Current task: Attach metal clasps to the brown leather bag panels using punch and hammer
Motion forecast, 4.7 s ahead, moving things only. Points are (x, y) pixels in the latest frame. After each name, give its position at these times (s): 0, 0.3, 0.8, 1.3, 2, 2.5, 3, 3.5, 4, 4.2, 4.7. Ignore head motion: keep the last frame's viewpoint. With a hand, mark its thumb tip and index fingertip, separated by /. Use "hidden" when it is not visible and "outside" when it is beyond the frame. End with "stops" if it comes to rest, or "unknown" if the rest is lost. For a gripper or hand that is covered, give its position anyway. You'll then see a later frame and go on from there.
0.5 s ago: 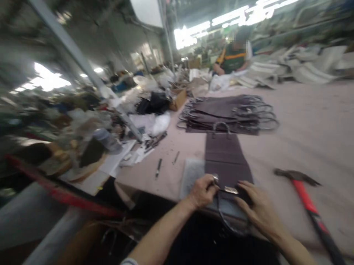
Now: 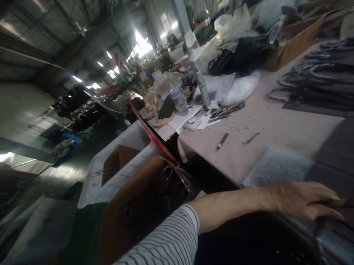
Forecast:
brown leather bag panel with handles: (339, 163) outside outside outside outside outside outside stops
silver two-pronged punch: (339, 203) (332, 199) (287, 175) (344, 198) outside outside outside outside outside outside outside
left hand: (344, 222)/(344, 223) (337, 210)/(344, 212) (318, 194)/(309, 190) outside outside outside outside outside outside outside outside

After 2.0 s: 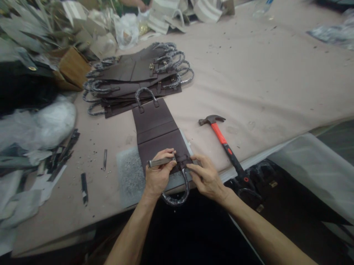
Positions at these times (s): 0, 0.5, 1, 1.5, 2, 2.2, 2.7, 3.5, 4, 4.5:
silver two-pronged punch: (161, 162) (160, 163) (164, 160) (168, 164) (170, 165) (168, 166) (169, 162) (172, 163) (174, 173) (175, 176)
left hand: (175, 160)/(174, 157) (176, 160)/(175, 157) (179, 160)/(178, 156) (182, 162)/(182, 158) (182, 161)/(182, 159) (181, 161)/(181, 159) (180, 159)/(182, 158) (181, 159)/(183, 156) (181, 164)/(182, 162) (180, 165)/(182, 162)
right hand: (193, 172)/(185, 166) (192, 170)/(184, 164) (193, 169)/(184, 163) (194, 171)/(184, 164) (194, 171)/(185, 165) (203, 169)/(196, 162) (224, 152)/(222, 144) (222, 149)/(221, 140) (191, 154)/(183, 155) (181, 151)/(184, 150)

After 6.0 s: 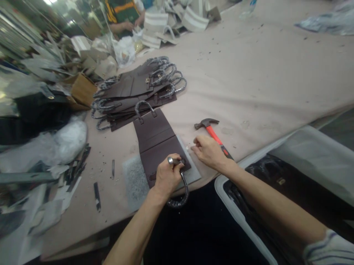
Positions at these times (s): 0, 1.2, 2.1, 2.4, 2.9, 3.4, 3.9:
red and black claw hammer: (220, 144) (304, 141) (214, 146) stops
silver two-pronged punch: (174, 161) (178, 156) (177, 158) (138, 151) (113, 177) (112, 182) (112, 182)
left hand: (179, 163)/(181, 160) (180, 163)/(182, 162) (178, 163)/(181, 161) (147, 151)/(148, 153) (118, 183)/(117, 186) (155, 179)/(158, 177) (150, 187)/(158, 182)
right hand: (195, 147)/(195, 145) (229, 172)/(238, 180) (181, 168)/(177, 156) (183, 167)/(176, 157) (177, 165)/(176, 167) (172, 169)/(173, 169) (180, 171)/(176, 176)

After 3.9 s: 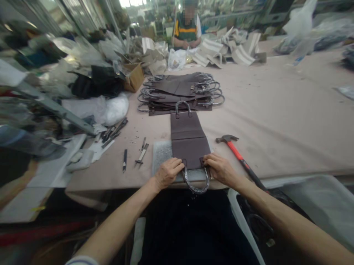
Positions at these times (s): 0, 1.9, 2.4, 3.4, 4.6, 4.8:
black flat punch: (124, 160) (125, 158) (169, 154) (182, 159) (183, 160) (185, 160)
left hand: (181, 167)/(186, 168) (131, 158)/(126, 160) (173, 155)/(169, 152) (185, 162)/(184, 160) (186, 161)/(187, 161) (188, 162)/(189, 162)
right hand: (210, 165)/(205, 168) (208, 172)/(199, 166) (209, 173)/(200, 168) (209, 172)/(200, 167) (248, 166)/(245, 164) (244, 165)/(244, 162)

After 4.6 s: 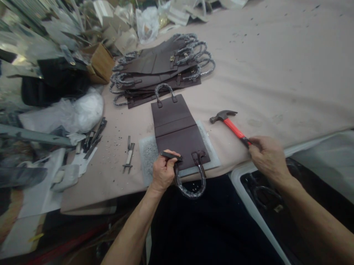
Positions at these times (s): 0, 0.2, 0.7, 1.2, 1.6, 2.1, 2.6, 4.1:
red and black claw hammer: (242, 138) (242, 138) (237, 139) (268, 168) (237, 144) (231, 142) stops
black flat punch: (171, 156) (173, 156) (177, 155) (178, 154) (179, 155) (177, 156) (171, 157) (178, 155)
left hand: (174, 157)/(177, 156) (177, 157)/(179, 156) (180, 158)/(182, 155) (180, 158)/(183, 154) (181, 158)/(183, 155) (180, 158)/(183, 156) (175, 158)/(177, 155) (182, 156)/(184, 154)
right hand: (251, 144)/(247, 141) (246, 143)/(245, 139) (233, 141)/(237, 151) (241, 163)/(246, 170) (234, 146)/(243, 157) (189, 166)/(186, 150) stops

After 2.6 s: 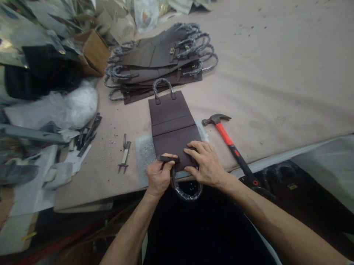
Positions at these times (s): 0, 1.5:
black flat punch: (168, 159) (176, 157)
left hand: (172, 159)/(174, 157) (179, 158)/(181, 156)

